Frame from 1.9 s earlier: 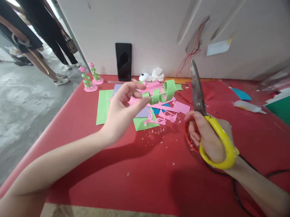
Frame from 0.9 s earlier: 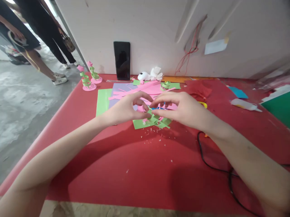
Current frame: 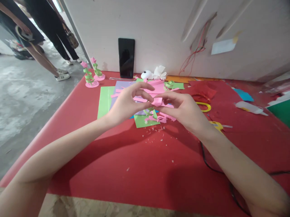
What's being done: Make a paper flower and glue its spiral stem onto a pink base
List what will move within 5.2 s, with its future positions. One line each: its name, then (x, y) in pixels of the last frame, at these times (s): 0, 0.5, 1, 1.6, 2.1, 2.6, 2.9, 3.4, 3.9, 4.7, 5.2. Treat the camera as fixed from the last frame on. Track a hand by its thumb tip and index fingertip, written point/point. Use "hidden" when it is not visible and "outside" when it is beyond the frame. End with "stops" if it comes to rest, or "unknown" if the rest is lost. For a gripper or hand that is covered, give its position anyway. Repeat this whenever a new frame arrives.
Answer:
pink paper flower with green spiral stem: (150, 112) (174, 92) (184, 91) (182, 96) (174, 95) (175, 93) (188, 84) (226, 62) (224, 65) (162, 122) (163, 131)
left hand: (152, 104)/(153, 92) (155, 91)/(154, 104) (178, 114)/(158, 114) (162, 109)/(150, 118) (165, 108)/(159, 109) (166, 108)/(155, 111) (158, 100)/(153, 110) (135, 90)/(133, 99) (132, 100)/(137, 100) (138, 97)/(140, 100) (146, 85)/(143, 82)
right hand: (151, 106)/(153, 103) (180, 87)/(183, 93) (189, 87)/(195, 91) (187, 88)/(194, 98) (179, 88)/(189, 98) (184, 87)/(190, 96) (194, 80)/(205, 90) (224, 63)/(234, 69) (220, 63)/(222, 71) (158, 117)/(167, 118) (161, 124)/(168, 124)

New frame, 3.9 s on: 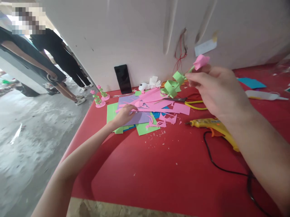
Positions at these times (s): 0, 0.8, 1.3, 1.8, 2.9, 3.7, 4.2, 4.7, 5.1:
pink paper flower with green spiral stem: (181, 78) (160, 127) (159, 135) (160, 138) hidden hidden hidden hidden (134, 103)
large pink paper sheet: (152, 96) (152, 96) (153, 96) (153, 95) (146, 91) (141, 98) (148, 100) (149, 105) (151, 124)
left hand: (133, 112)/(138, 111) (137, 109)/(140, 110) (145, 96)/(142, 93) (147, 92)/(145, 92) (116, 90)/(116, 91) unknown
right hand: (185, 74)/(190, 79) (157, 123)/(165, 122) (158, 129)/(164, 128) (159, 133)/(165, 130) unknown

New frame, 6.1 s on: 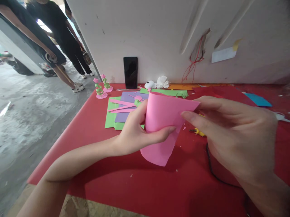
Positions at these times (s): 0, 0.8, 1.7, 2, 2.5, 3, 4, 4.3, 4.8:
large pink paper sheet: (165, 122) (155, 109) (159, 118) (158, 117) (154, 114) (145, 104) (155, 119) (155, 119) (159, 112)
small pink paper rectangle: hidden (187, 114) (187, 114) (187, 114) (186, 114) (187, 109) (202, 97) (202, 97) (190, 116)
left hand: (176, 127)/(170, 109) (163, 109)/(155, 103) (164, 123)/(164, 113) (162, 120)/(160, 108) (161, 117)/(159, 107) (149, 107)/(147, 100) (156, 126)/(161, 112) (156, 126)/(162, 110) unknown
right hand: (181, 112)/(182, 108) (180, 95)/(175, 98) (182, 113)/(185, 109) (182, 114)/(185, 110) (183, 115)/(186, 112) (186, 108)/(187, 108) (203, 90)/(202, 85) (203, 91)/(201, 85) (187, 98)/(190, 97)

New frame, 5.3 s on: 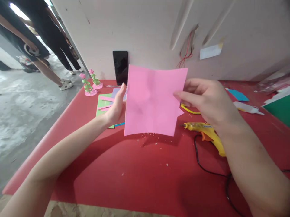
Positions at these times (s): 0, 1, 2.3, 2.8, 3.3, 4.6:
large pink paper sheet: (153, 101) (166, 100) (152, 109) (153, 109) (159, 109) (157, 110)
left hand: (133, 87)/(145, 97) (149, 108)/(153, 100) (161, 112)/(153, 96) (163, 115)/(154, 96) (155, 106)/(160, 106) (156, 108)/(154, 111)
right hand: (171, 94)/(169, 92) (178, 98)/(172, 93) (162, 110)/(163, 110) (162, 114)/(161, 110) (171, 103)/(176, 107) (169, 106)/(174, 108)

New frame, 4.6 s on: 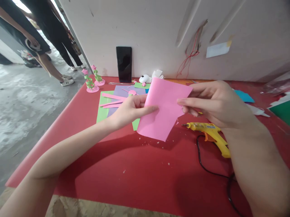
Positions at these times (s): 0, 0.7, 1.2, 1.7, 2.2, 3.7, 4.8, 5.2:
large pink paper sheet: (162, 108) (155, 108) (155, 111) (153, 127) (154, 127) (168, 125) (167, 119) (158, 122)
small pink paper rectangle: hidden (179, 110) (177, 108) (183, 97) (181, 97) hidden hidden hidden
left hand: (161, 107)/(159, 109) (157, 109)/(152, 108) (156, 109)/(155, 107) (156, 127)/(150, 125) (155, 126)/(149, 125) (162, 123)/(150, 131) (159, 99)/(137, 116) (150, 91)/(135, 110)
right hand: (175, 105)/(179, 107) (175, 92)/(173, 101) (177, 116)/(181, 111) (182, 94)/(180, 93) (179, 99)/(178, 95) (171, 120)/(183, 132) (169, 115)/(185, 127) (164, 123)/(176, 131)

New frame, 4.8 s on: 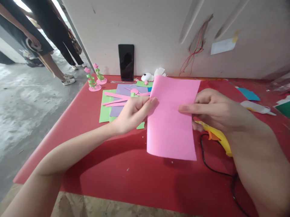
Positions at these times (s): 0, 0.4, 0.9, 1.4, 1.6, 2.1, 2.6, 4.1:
large pink paper sheet: (172, 118) (163, 120) (151, 118) (150, 127) (157, 111) (153, 131) (171, 124) (143, 94)
left hand: (164, 97)/(141, 115) (155, 89)/(139, 109) (151, 86)/(135, 102) (153, 88)/(135, 102) (150, 85)/(141, 105) (160, 113)/(141, 117) (164, 113)/(142, 119) (150, 93)/(146, 90)
right hand: (175, 113)/(191, 125) (169, 121)/(182, 129) (157, 119)/(163, 126) (155, 126)/(162, 134) (160, 117)/(166, 122) (159, 105)/(164, 112) (175, 97)/(176, 107) (168, 90)/(171, 107)

